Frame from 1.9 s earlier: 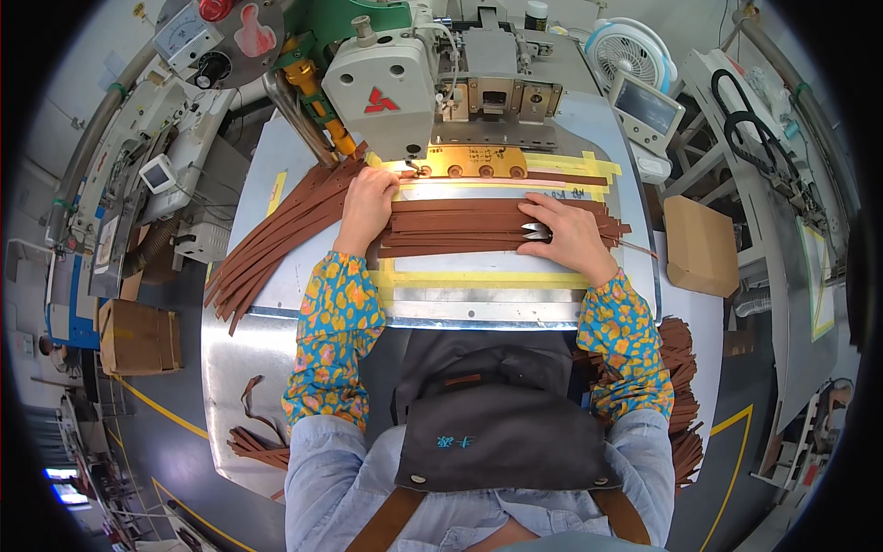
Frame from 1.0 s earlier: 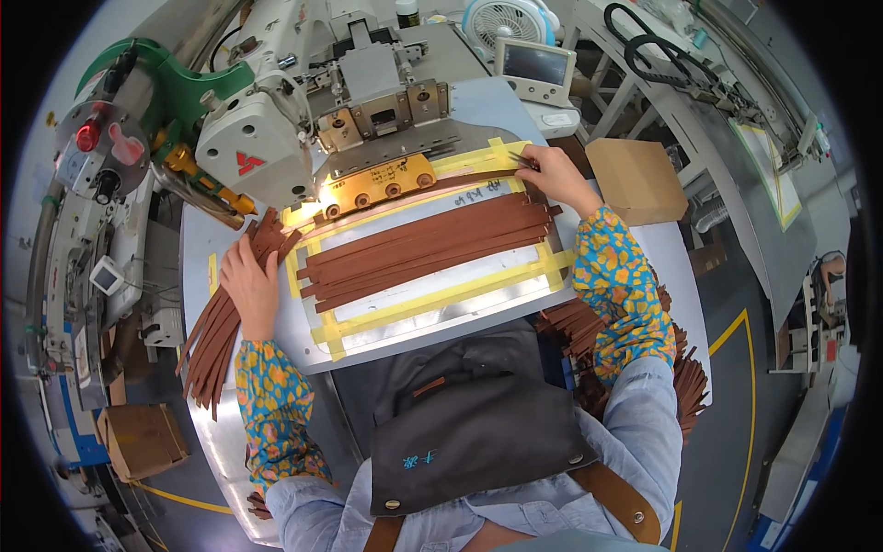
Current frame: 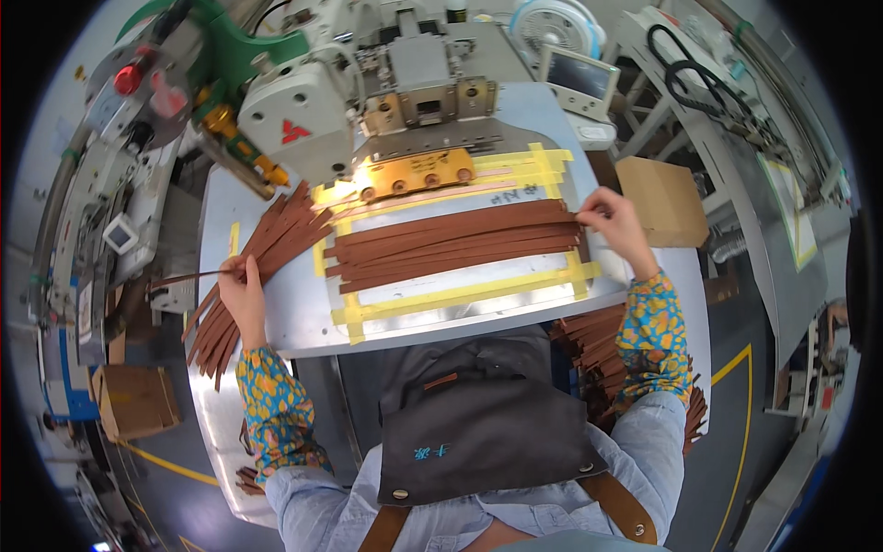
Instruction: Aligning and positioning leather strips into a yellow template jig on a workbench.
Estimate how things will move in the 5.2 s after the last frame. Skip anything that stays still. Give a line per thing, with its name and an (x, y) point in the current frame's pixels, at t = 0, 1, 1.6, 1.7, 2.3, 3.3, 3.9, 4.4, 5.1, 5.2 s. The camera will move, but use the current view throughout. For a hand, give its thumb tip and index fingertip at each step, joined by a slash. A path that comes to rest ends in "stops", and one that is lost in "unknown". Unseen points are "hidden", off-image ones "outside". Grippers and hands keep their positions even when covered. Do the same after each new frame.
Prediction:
brown leather strip: (462, 217) (452, 193) (444, 195) (442, 195) (452, 183) stops
small metal thread snips: hidden hidden (531, 178) (530, 183) (459, 246) (465, 231) (460, 232) (484, 235) (492, 244) (488, 242)
left hand: (245, 256)/(246, 260) (369, 229)/(361, 206) (359, 229)/(353, 208) (348, 234)/(343, 214) (264, 239)/(239, 228) (244, 239)/(225, 233) (242, 239)/(224, 233) (267, 236)/(246, 230) (359, 203)/(361, 201) (356, 207)/(356, 207)
right hand: (580, 217)/(585, 212) (560, 166)/(564, 164) (530, 184)/(519, 174) (525, 191)/(516, 179) (457, 264)/(457, 221) (467, 252)/(465, 209) (463, 254)/(461, 211) (482, 257)/(481, 215) stops

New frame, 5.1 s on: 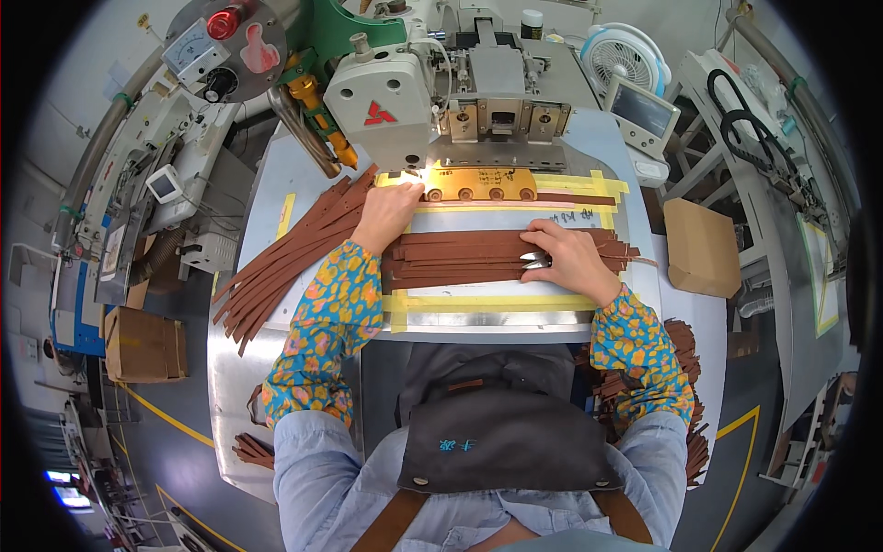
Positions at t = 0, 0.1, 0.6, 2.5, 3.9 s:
small metal thread snips: (534, 259) (531, 257) (524, 240) stops
left hand: (412, 198)/(414, 196) (408, 202)/(408, 202) (406, 199)/(404, 199) (399, 199)/(398, 198) (423, 223)/(416, 207)
right hand: (524, 280)/(526, 238) (523, 276)/(525, 235) (513, 261)/(516, 222) stops

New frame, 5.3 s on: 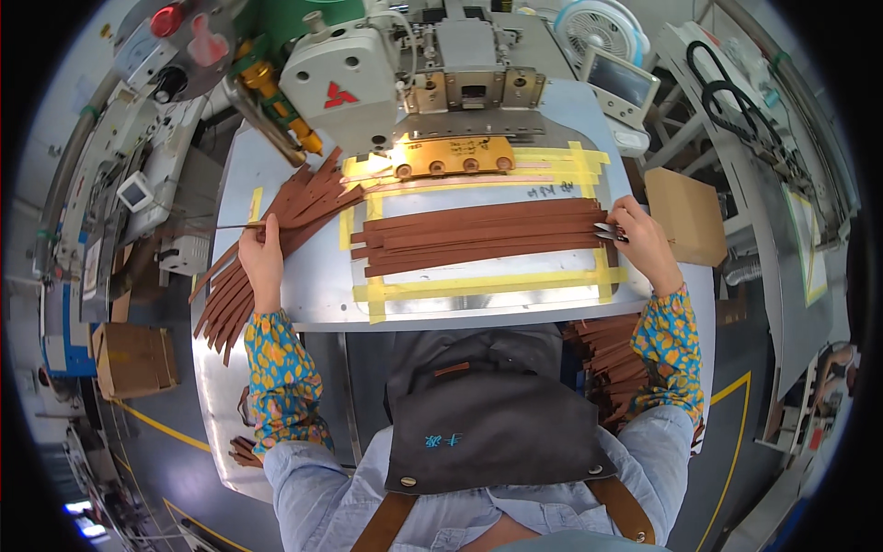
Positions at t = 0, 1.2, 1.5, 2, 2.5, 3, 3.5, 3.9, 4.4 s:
brown leather strip: hidden (524, 177) (504, 177) (489, 176) (482, 173) (479, 180) (475, 180) (489, 172) (489, 172)
small metal thread snips: (608, 232) (652, 175) (643, 170) (617, 153) (588, 168) (559, 177) (550, 186) (517, 247) (506, 236)
left hand: (264, 213)/(268, 220) (375, 198)/(376, 188) (374, 199)/(378, 188) (388, 203)/(388, 180) (388, 203)/(387, 182) (384, 201)/(386, 183) (374, 203)/(376, 187) (303, 203)/(274, 191) (275, 204)/(267, 201)
right hand: (617, 237)/(614, 223) (630, 175)/(628, 175) (621, 171)/(619, 170) (597, 162)/(597, 163) (582, 169)/(577, 161) (567, 178)/(551, 172) (568, 181)/(549, 175) (507, 260)/(503, 205) (500, 252)/(504, 210)

